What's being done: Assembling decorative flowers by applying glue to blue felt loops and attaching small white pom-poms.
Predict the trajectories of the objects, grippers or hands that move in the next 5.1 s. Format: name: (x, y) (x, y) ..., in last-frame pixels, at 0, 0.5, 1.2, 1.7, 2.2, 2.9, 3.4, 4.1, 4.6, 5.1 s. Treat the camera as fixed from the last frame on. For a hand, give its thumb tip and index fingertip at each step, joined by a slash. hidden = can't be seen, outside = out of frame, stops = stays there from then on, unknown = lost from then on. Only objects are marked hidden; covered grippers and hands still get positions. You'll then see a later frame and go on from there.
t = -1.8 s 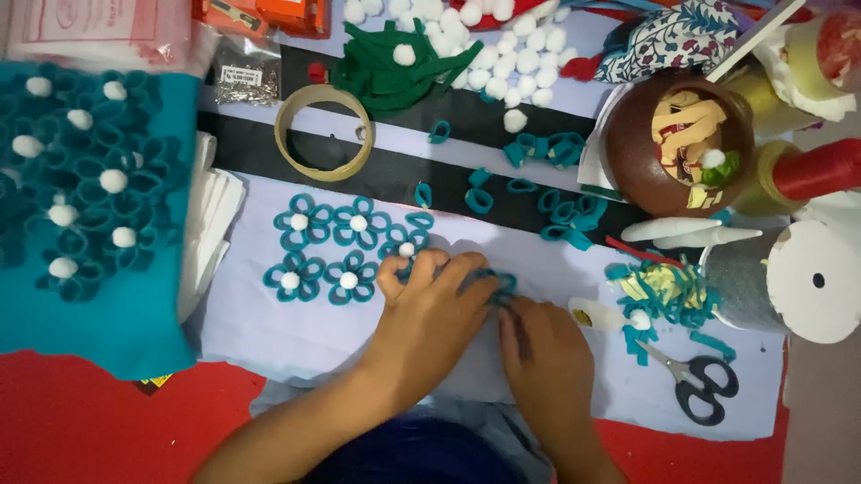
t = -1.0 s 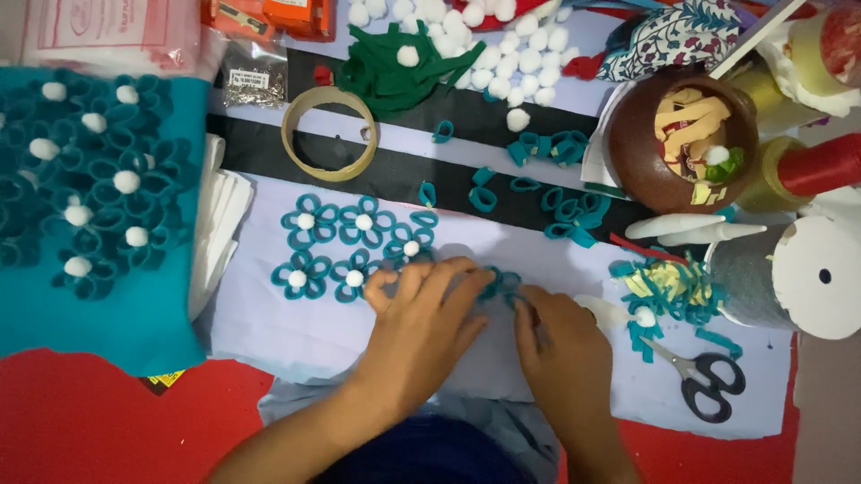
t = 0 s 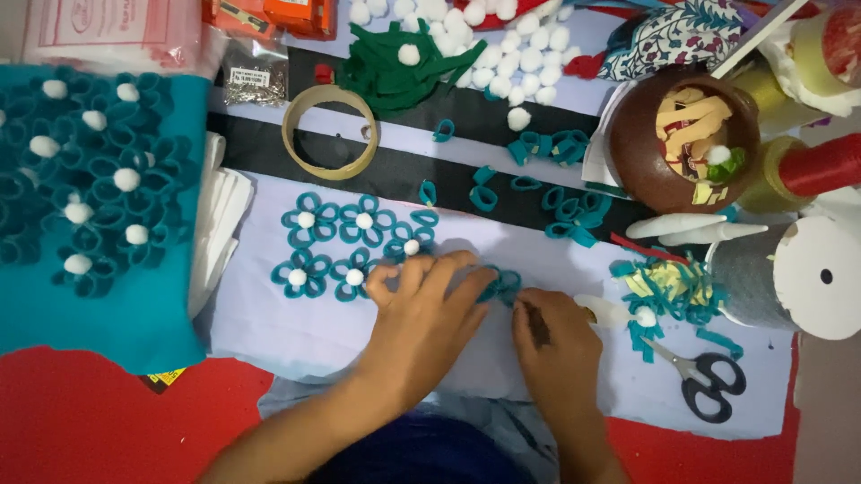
teal felt flower without pom-pom: (499, 285) (501, 282) (500, 281) (501, 282) (497, 281) (495, 293) (491, 319) stops
left hand: (481, 308)/(488, 274) (481, 300)/(495, 278) (484, 295)/(503, 276) (482, 294)/(504, 274) (486, 306)/(488, 267) (470, 304)/(475, 282) (470, 309)/(479, 290) (463, 348)/(461, 314) (465, 343)/(459, 312) (473, 343)/(478, 310)
right hand: (515, 313)/(520, 297) (507, 318)/(509, 303) (507, 319)/(515, 304) (505, 314)/(510, 293) (517, 319)/(521, 290) (512, 320)/(517, 304) (521, 358)/(524, 337) (515, 369)/(513, 346) (520, 368)/(530, 343) (565, 323)/(619, 293)

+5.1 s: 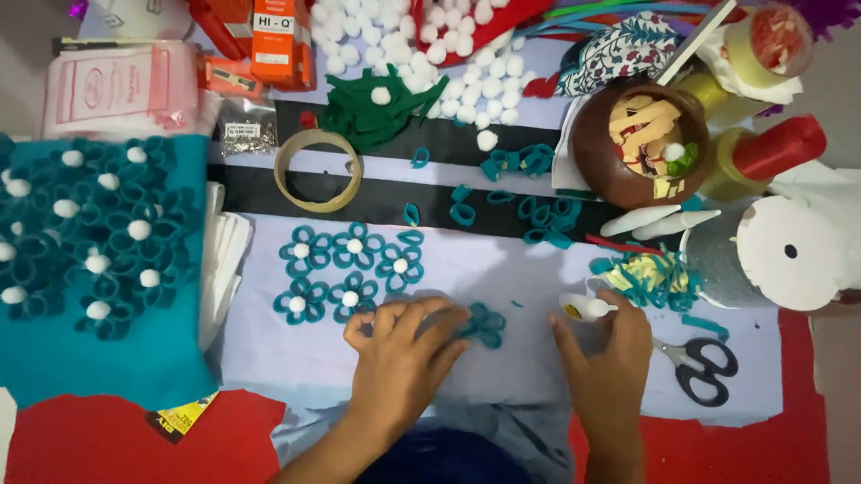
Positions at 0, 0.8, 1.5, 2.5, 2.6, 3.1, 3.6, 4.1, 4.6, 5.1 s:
white glue bottle: (584, 308) (584, 308) (584, 308) (584, 308) (584, 308) (584, 308) (581, 316) (581, 350) (581, 362) (579, 360)
teal felt loop petal: (534, 235) (495, 275) (482, 354) (479, 353) (477, 354) (477, 350) (473, 345) (469, 352) (482, 353) (490, 361)
left hand: (464, 348)/(466, 316) (462, 347)/(455, 315) (460, 355)/(465, 320) (466, 370)/(463, 319) (470, 371)/(463, 318) (468, 365)/(455, 317) (472, 374)/(483, 364) (461, 375)/(461, 361) (469, 377)/(470, 358) (470, 383)/(475, 369)
right hand: (551, 323)/(597, 291) (493, 308)/(497, 281) (484, 388)/(486, 365) (478, 388)/(495, 356) (480, 392)/(495, 359) (552, 391)/(560, 375) (553, 328)/(591, 337) (563, 357)/(584, 337) (614, 363)/(615, 347) (613, 361)/(617, 343)

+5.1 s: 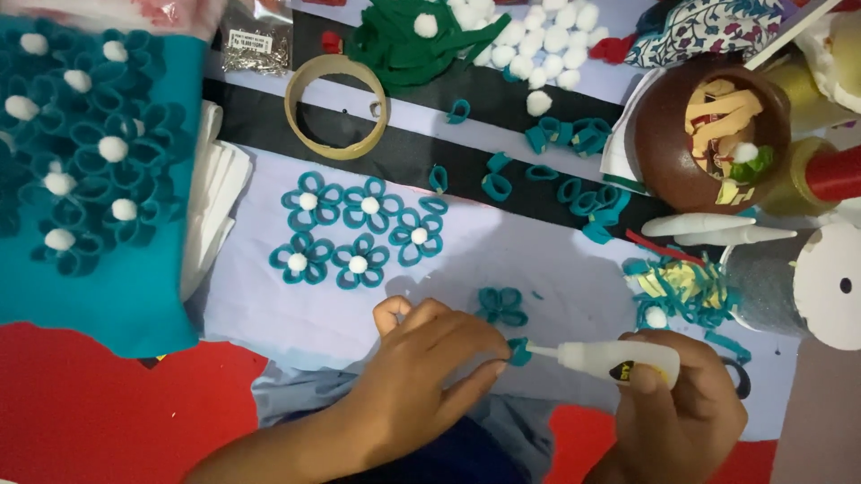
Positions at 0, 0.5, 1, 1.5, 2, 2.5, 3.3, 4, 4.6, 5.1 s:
white glue bottle: (616, 362) (617, 360) (621, 362) (623, 371) (615, 369) (644, 369) (631, 393) (620, 393) (637, 393) (623, 388)
teal felt loop petal: (518, 351) (520, 352) (520, 354) (520, 355) (518, 355) (518, 341) (523, 369) stops
right hand: (645, 363)/(650, 343) (646, 362)/(651, 340) (647, 357)/(653, 340) (648, 371)/(655, 352) (638, 376)/(652, 352) (676, 376)/(677, 353) (649, 407)/(660, 379) (632, 406)/(644, 375) (651, 407)/(664, 375) (630, 388)/(641, 368)

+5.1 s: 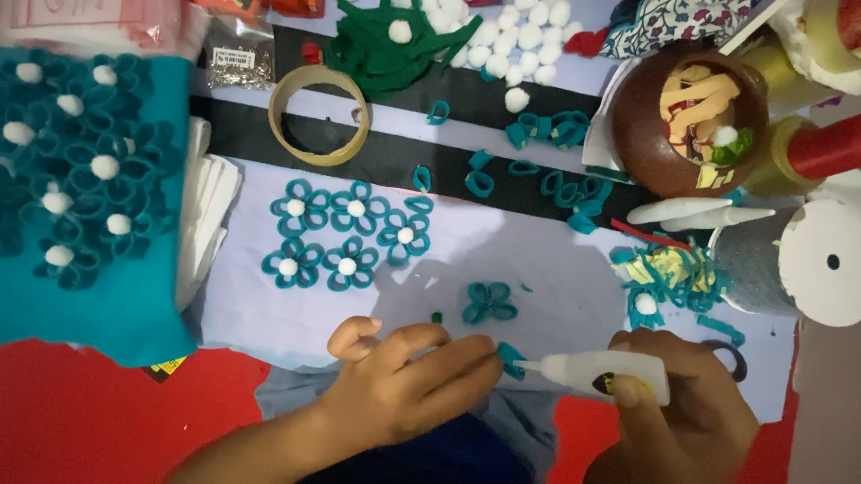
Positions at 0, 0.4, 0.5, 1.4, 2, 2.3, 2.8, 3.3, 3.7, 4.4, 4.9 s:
white glue bottle: (604, 375) (613, 378) (609, 376) (625, 310) (596, 294) (591, 298) stops
teal felt loop petal: (511, 360) (513, 358) (513, 358) (490, 345) (489, 330) (492, 332) (496, 331) (491, 325) (490, 325) (481, 328) (481, 326)
left hand: (486, 364)/(495, 368) (485, 363)/(494, 367) (483, 364)/(494, 366) (473, 362)/(486, 347) (472, 355)/(482, 338) (471, 356)/(485, 340) (466, 362)/(484, 346) (474, 352)/(487, 338) (476, 360)/(487, 345) (467, 325)/(470, 311) (466, 327)/(470, 310)
right hand: (618, 378)/(629, 358) (621, 381)/(634, 355) (618, 386)/(631, 359) (593, 318)/(599, 301) (564, 291)/(583, 283) (556, 308)/(611, 282) (495, 375)/(495, 350) (491, 354)/(496, 338) (486, 357)/(492, 340) (489, 363)/(485, 344) (488, 351)/(489, 338)

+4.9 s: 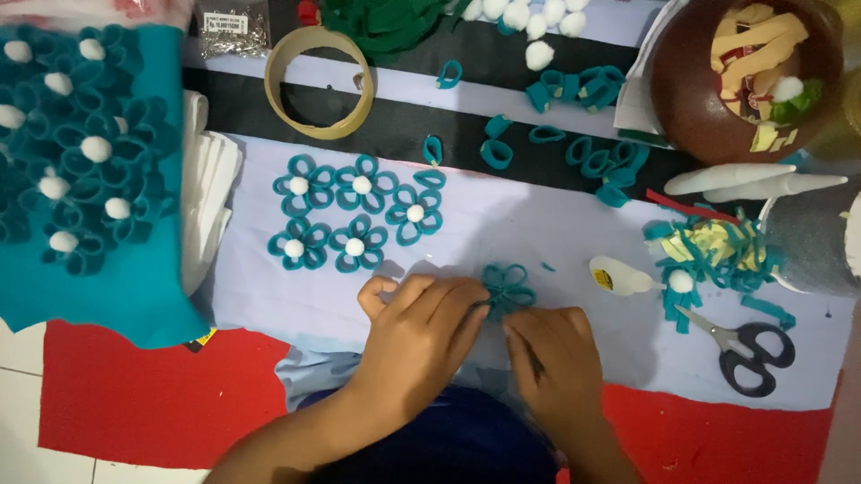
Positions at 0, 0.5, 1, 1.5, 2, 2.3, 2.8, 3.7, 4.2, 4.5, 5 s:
teal felt flower without pom-pom: (507, 288) (507, 284) (506, 277) (501, 276) (497, 268) (502, 271) (515, 275) (511, 279) (500, 275) (497, 269) (486, 271)
teal felt loop petal: (498, 311) (502, 307) (500, 300) (501, 300) (499, 296) (507, 297) (511, 298) (511, 297) (488, 312) (485, 310) (477, 311)
right hand: (506, 336)/(507, 323) (512, 336)/(512, 323) (506, 326)/(508, 309) (532, 326)/(535, 304) (488, 318)/(507, 301) (500, 325)/(512, 310) (507, 326)/(518, 305) (507, 326)/(513, 304) (511, 335)/(519, 314) (491, 348)/(513, 326) (488, 339)/(508, 313)

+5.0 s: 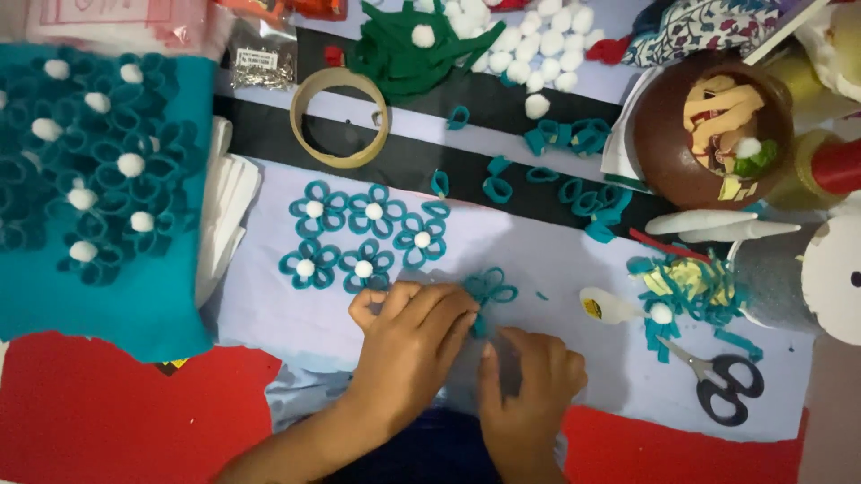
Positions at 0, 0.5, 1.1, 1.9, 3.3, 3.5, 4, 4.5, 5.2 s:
teal felt flower without pom-pom: (490, 289) (486, 286) (499, 304) (503, 304) (501, 295) (501, 302) (504, 310) (499, 306) (513, 329)
teal felt loop petal: (479, 327) (500, 333) (499, 329) (501, 326) (503, 313) (506, 321) (502, 326) (495, 327) (507, 347)
left hand: (469, 322)/(476, 307) (466, 319)/(470, 302) (472, 330)/(482, 314) (476, 337)/(490, 324) (493, 326)/(498, 317) (490, 334)/(495, 322) (483, 340)/(486, 323) (475, 333)/(479, 319) (458, 344)/(461, 317)
right hand: (485, 356)/(504, 331) (493, 361)/(504, 347) (503, 358)/(506, 342) (502, 347)/(512, 326) (511, 325)/(515, 311) (511, 345)/(518, 317) (507, 362)/(510, 341) (510, 342)/(499, 316) (513, 356)/(518, 331)

